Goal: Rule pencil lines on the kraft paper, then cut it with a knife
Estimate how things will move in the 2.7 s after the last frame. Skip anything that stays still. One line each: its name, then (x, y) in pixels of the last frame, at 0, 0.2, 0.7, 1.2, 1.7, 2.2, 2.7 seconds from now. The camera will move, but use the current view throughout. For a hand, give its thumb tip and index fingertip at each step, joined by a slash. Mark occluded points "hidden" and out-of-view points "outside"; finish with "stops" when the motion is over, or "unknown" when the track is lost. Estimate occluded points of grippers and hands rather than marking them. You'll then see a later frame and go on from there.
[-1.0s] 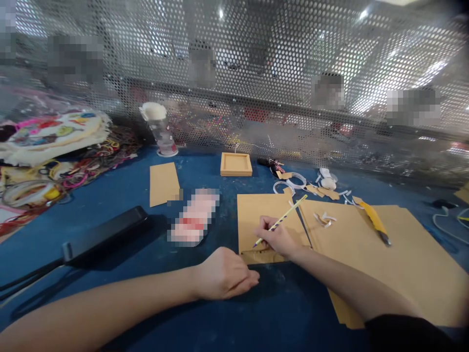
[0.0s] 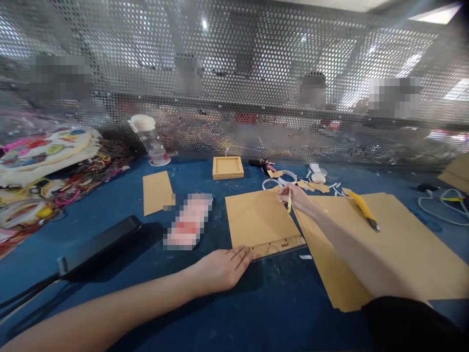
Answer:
yellow patterned pencil: (289, 200) (289, 200) (319, 253) (323, 281) (299, 207) (268, 200) (289, 229)
clear plastic ruler: (271, 248) (270, 246) (270, 247) (268, 249) (267, 245) (277, 266) (278, 267)
square kraft paper sheet: (262, 221) (260, 220) (258, 220) (258, 220) (258, 220) (258, 219) (272, 244)
right hand: (277, 197)/(282, 194) (275, 197)/(281, 195) (311, 234)/(309, 233) (324, 257)/(313, 258) (304, 200)/(306, 198) (270, 200)/(276, 195) (289, 219)/(295, 216)

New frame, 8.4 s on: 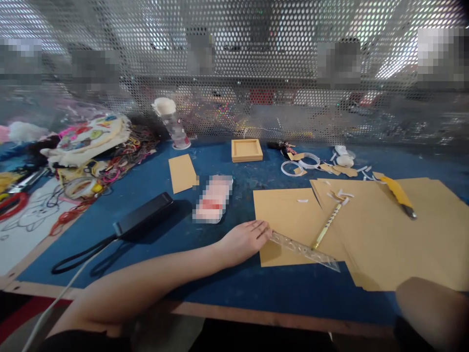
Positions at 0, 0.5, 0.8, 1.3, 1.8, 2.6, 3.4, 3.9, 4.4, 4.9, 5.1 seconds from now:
yellow patterned pencil: (328, 224) (328, 224) (328, 224) (333, 227) (332, 215) (289, 191) (288, 196) (288, 197) (287, 201) stops
clear plastic ruler: (300, 249) (301, 248) (301, 248) (283, 265) (276, 249) (264, 233) (258, 229) stops
left hand: (263, 239)/(271, 232) (263, 239)/(271, 231) (263, 240)/(271, 231) (255, 221)/(268, 227) (278, 244)/(268, 213) (270, 231)/(257, 203) (264, 226)/(257, 200) (263, 227)/(258, 200) (267, 233)/(257, 201) (266, 247)/(258, 200) (266, 247)/(258, 200)

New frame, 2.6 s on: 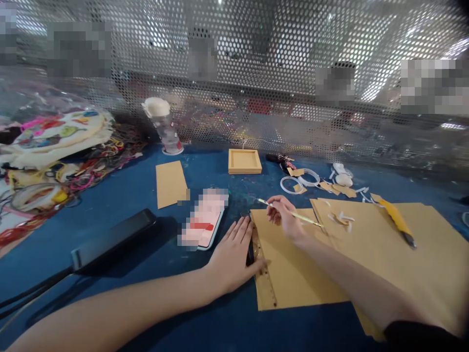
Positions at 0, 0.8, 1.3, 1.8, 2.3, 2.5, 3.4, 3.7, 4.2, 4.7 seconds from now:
yellow patterned pencil: (290, 213) (289, 218) (289, 220) (287, 225) (286, 228) stops
clear plastic ruler: (261, 262) (254, 257) (254, 258) (253, 256) stops
left hand: (268, 260)/(253, 224) (261, 254)/(253, 220) (261, 255)/(254, 220) (265, 263)/(254, 221) (264, 282)/(255, 221) (263, 282)/(255, 221) (262, 287)/(253, 221) stops
right hand: (271, 201)/(269, 203) (266, 213)/(273, 214) (265, 213)/(271, 215) (265, 217)/(271, 218) stops

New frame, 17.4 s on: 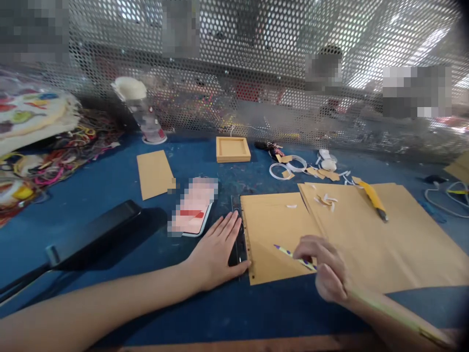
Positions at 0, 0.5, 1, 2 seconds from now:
yellow patterned pencil: (333, 279) (314, 262) (309, 264) (307, 271)
clear plastic ruler: (241, 238) (243, 249) (242, 256) (243, 261)
left hand: (250, 262)/(242, 221) (253, 303)/(247, 237) (254, 316)/(250, 242) (255, 320)/(249, 246)
right hand: (317, 265)/(294, 263) (278, 246)/(282, 254) (270, 254)/(279, 256) (266, 259)/(273, 265)

